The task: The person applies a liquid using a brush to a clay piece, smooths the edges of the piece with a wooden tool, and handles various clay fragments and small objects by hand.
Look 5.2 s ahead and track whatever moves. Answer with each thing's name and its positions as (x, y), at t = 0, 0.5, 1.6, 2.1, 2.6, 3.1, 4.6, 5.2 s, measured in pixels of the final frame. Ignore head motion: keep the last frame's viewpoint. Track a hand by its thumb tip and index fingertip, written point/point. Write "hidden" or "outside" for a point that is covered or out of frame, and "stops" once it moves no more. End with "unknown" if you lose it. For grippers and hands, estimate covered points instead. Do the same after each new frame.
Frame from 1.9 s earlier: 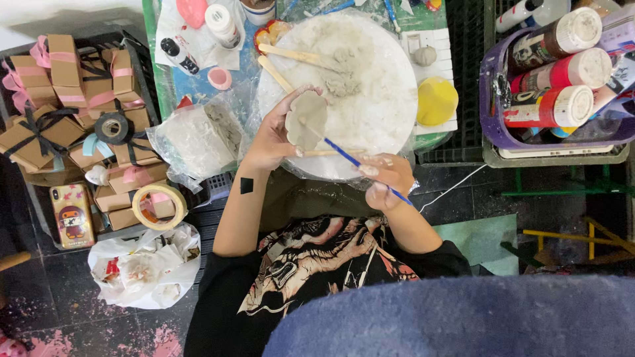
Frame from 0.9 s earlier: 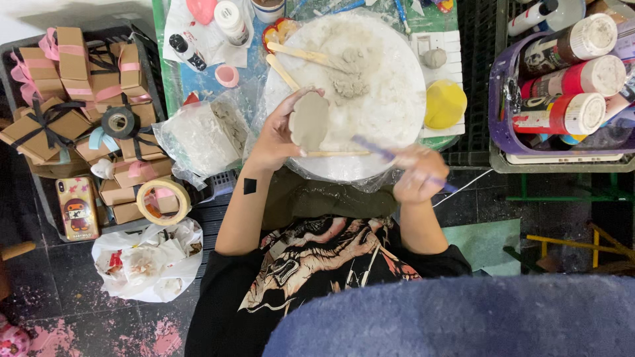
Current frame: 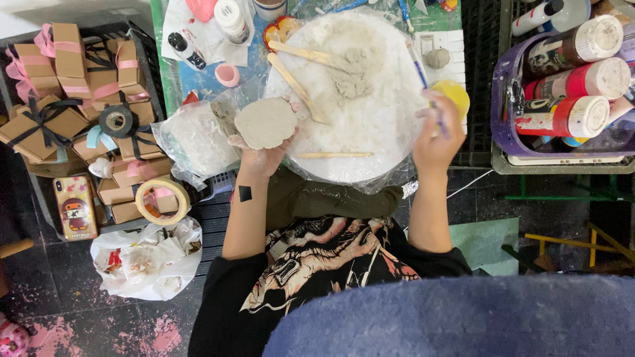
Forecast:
flat scalloped gray clay piece: (266, 123) (245, 132) (255, 130) (262, 130) (264, 129) (291, 129) (296, 126) (296, 128)
blue paintbrush: (427, 87) (386, 100) stops
wooden clay tool with wide blade: (299, 89) (299, 89) (379, 106) (351, 139) (337, 137) (348, 129) (337, 136) (344, 152)
left hand: (235, 131)/(280, 101) (214, 148)/(259, 107) (221, 147)/(270, 107) (224, 147)/(278, 108) (228, 144)/(279, 107) (281, 159)/(293, 99) (299, 158)/(291, 97) (299, 157)/(293, 99)
right hand: (436, 107)/(430, 95) (375, 121)/(374, 105) (400, 113)/(402, 103) (378, 156)/(362, 143) (367, 148)/(354, 140) (377, 142)/(371, 131) (369, 153)/(372, 153) (373, 159)/(376, 161)

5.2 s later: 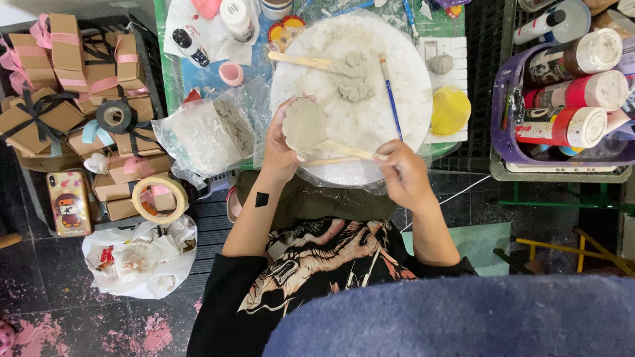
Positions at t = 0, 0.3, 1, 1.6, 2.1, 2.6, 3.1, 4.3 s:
wooden clay tool with wide blade: (357, 153) (346, 122) (354, 125) (371, 146) (339, 143) (336, 152) (328, 150) (340, 150)
right hand: (380, 160)/(383, 162) (374, 142)/(368, 131) (380, 139)/(370, 127) (381, 152)/(373, 144) (364, 155)/(360, 148) (359, 164)/(364, 168) (355, 163)/(349, 153) (357, 164)/(351, 152)

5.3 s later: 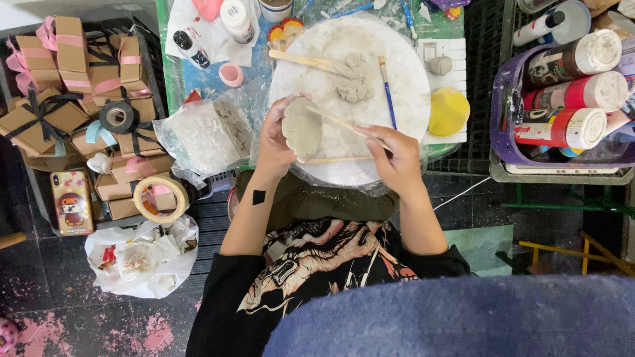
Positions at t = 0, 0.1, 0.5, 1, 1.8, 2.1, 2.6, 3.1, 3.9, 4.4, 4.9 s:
flat scalloped gray clay piece: (303, 128) (303, 130) (303, 126) (300, 125) (305, 124) (298, 120) (308, 118) (315, 120) stops
wooden clay tool with wide blade: (349, 126) (340, 124) (363, 140) (357, 143) (359, 120) (345, 153) (381, 125) (381, 133) (384, 132) (381, 133) (379, 133)
left hand: (310, 156)/(297, 96) (313, 157)/(297, 98) (308, 154)/(297, 95) (306, 154)/(295, 93) (308, 153)/(299, 91) (302, 148)/(292, 89) (318, 146)/(303, 94) (314, 150)/(296, 95) (289, 133)/(283, 113) stops
right hand: (369, 140)/(362, 128) (361, 141)/(354, 128) (373, 149)/(365, 139) (370, 149)/(360, 139) (373, 133)/(365, 120) (368, 160)/(359, 150) (395, 142)/(390, 129) (394, 147)/(391, 134) (394, 134)/(394, 131) (389, 132)/(389, 130) (389, 131)/(388, 133)

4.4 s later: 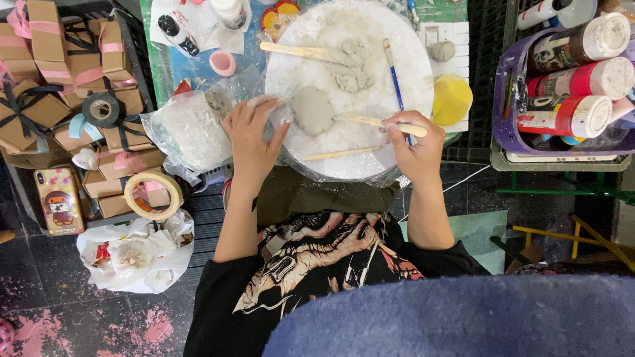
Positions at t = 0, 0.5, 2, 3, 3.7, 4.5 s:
blue paintbrush: (397, 89) (397, 89) (483, 99) (400, 113) (392, 112) (356, 123)
wooden clay tool with wide blade: (381, 123) (379, 123) (371, 64) (280, 51) (295, 69) (295, 69)
left hand: (286, 124)/(279, 104) (286, 123)/(279, 104) (320, 80)/(311, 54) (249, 33)/(250, 20) (260, 73)/(249, 53) (271, 112)/(276, 100)
right hand: (389, 123)/(389, 120) (389, 121)/(388, 123) (469, 91)/(478, 93) (397, 111)/(397, 108) (386, 110)/(385, 107) (352, 120)/(353, 119)

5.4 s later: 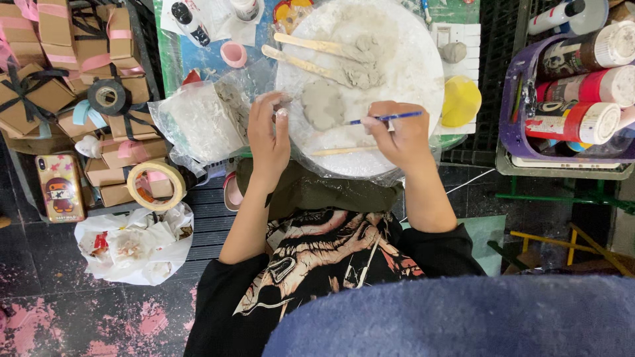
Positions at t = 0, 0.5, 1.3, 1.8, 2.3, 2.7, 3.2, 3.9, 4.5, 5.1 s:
flat scalloped gray clay piece: (322, 104) (322, 104) (322, 104) (322, 104) (322, 104) (322, 104) (322, 104) (368, 111) (408, 118) (408, 117)
blue paintbrush: (370, 120) (380, 121) (403, 112) (390, 81) (370, 70) (345, 72) (358, 91) (330, 82) (436, 92) (442, 105)
thin wooden modeling stick: (346, 150) (346, 150) (346, 150) (346, 150) (346, 150) (346, 150) (346, 150) (346, 150) (346, 150) (368, 151)
left hand: (284, 109)/(285, 97) (282, 110)/(287, 99) (281, 112)/(286, 102) (280, 113)/(285, 102) (281, 113)/(285, 103) (283, 113)/(288, 108) (275, 115)/(279, 112) (271, 113)/(279, 101) (279, 112)/(278, 93) (334, 154)/(338, 130)
right hand: (361, 118)/(366, 116) (368, 119)/(372, 118) (386, 107)/(386, 112) (385, 76)/(380, 80) (367, 67)/(362, 70) (347, 71)/(341, 71) (326, 128)/(349, 106) (315, 131)/(321, 110) (409, 137)/(436, 115) (404, 139)/(431, 128)

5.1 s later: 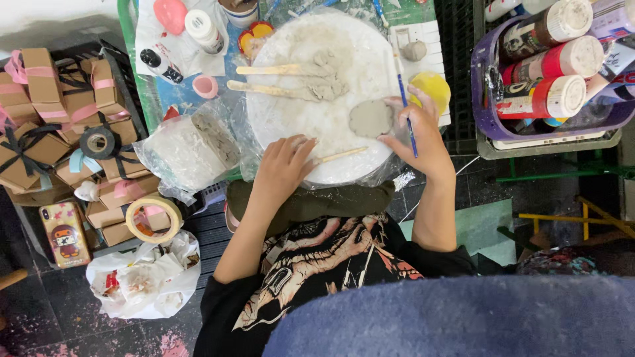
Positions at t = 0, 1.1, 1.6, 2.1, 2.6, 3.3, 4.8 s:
flat scalloped gray clay piece: (371, 119) (328, 147) stops
blue paintbrush: (405, 102) (347, 120) (409, 91) (419, 116) (384, 100) (378, 108) hidden
thin wooden modeling stick: (335, 157) (244, 99) (279, 68) (277, 81) stops
left hand: (314, 163)/(312, 140) (173, 63)/(154, 42) (228, 13)/outside (265, 107)/(263, 102) (242, 141)/(247, 137) (331, 164)/(311, 138) (208, 141)/(189, 120)
right hand: (380, 139)/(402, 125) (326, 165)/(349, 142) (402, 97)/(399, 87) (432, 113)/(416, 111) (393, 118)/(382, 100) (334, 172)/(327, 158) (314, 40)/(313, 29)

